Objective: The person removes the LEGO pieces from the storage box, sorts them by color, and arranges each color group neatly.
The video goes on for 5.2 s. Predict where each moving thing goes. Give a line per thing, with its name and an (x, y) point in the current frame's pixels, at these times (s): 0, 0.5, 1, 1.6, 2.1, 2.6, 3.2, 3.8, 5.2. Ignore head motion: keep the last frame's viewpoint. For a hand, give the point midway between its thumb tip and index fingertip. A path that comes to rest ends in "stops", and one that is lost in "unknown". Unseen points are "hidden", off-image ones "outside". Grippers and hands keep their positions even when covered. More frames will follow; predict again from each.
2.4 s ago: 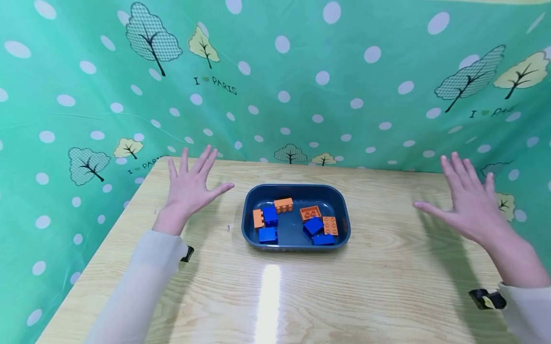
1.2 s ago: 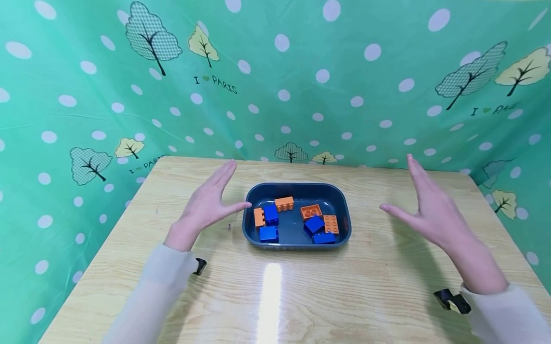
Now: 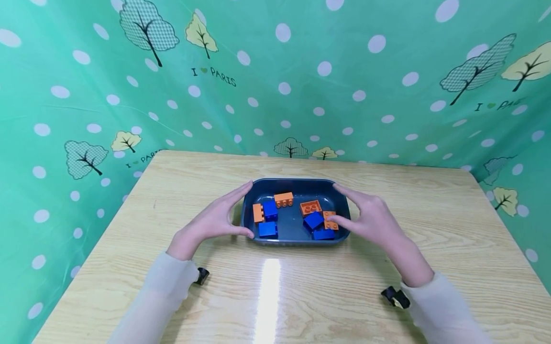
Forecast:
right hand: (329, 204) (300, 215) (281, 224) (270, 227) (268, 226) (269, 227) (270, 230) (269, 230) (264, 235)

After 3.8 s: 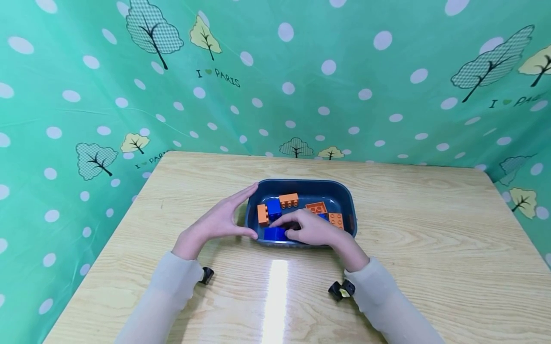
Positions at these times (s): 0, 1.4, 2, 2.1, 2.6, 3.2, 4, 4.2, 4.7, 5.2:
blue LEGO brick: (275, 233) (272, 232) (275, 229) (276, 228) (287, 222) (302, 212) (329, 203) (333, 202) (351, 198) (363, 196)
right hand: (274, 232) (269, 236) (271, 232) (272, 230) (285, 225) (300, 213) (329, 203) (334, 201) (352, 199) (366, 197)

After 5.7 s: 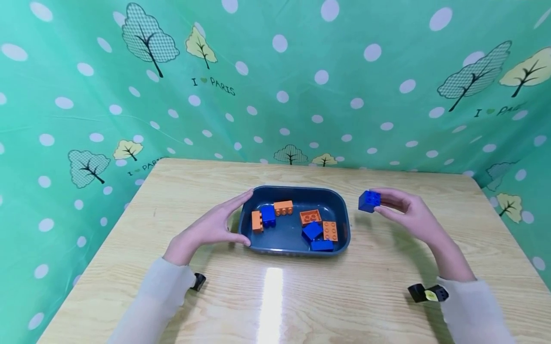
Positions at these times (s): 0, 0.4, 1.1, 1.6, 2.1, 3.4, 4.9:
blue LEGO brick: (369, 201) (378, 202) (383, 203) (381, 208) (381, 211) (379, 215) (376, 220)
right hand: (373, 200) (383, 202) (388, 204) (386, 209) (386, 212) (383, 213) (380, 201)

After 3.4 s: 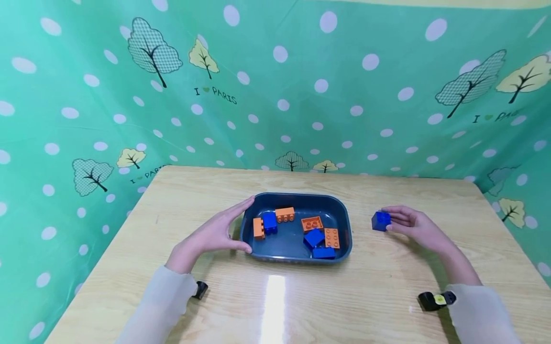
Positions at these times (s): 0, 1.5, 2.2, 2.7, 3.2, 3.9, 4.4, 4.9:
right hand: (385, 218) (381, 206) (359, 206) (341, 208) (323, 210) (300, 215) (278, 224) (266, 231)

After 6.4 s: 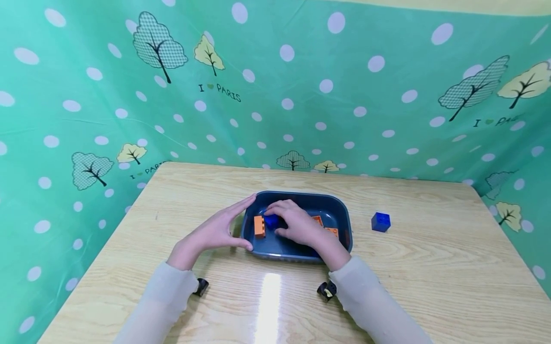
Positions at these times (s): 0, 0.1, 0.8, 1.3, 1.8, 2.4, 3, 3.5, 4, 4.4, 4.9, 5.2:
blue LEGO brick: (271, 221) (272, 222) (275, 228) (271, 235) (272, 233) (272, 233) (272, 231) (273, 229) (282, 226) (292, 224) (302, 220) (312, 217)
right hand: (265, 224) (265, 225) (264, 233) (262, 233) (260, 238) (265, 237) (266, 236) (267, 233) (276, 228) (286, 226) (298, 221) (306, 219)

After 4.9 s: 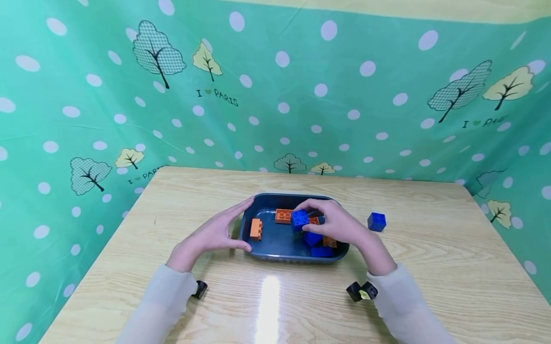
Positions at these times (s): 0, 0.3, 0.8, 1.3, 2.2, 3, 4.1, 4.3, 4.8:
blue LEGO brick: (300, 220) (309, 217) (323, 213) (341, 211) (369, 208) (398, 211) (401, 219) stops
right hand: (295, 221) (303, 219) (320, 213) (337, 210) (368, 207) (399, 211) (402, 220) stops

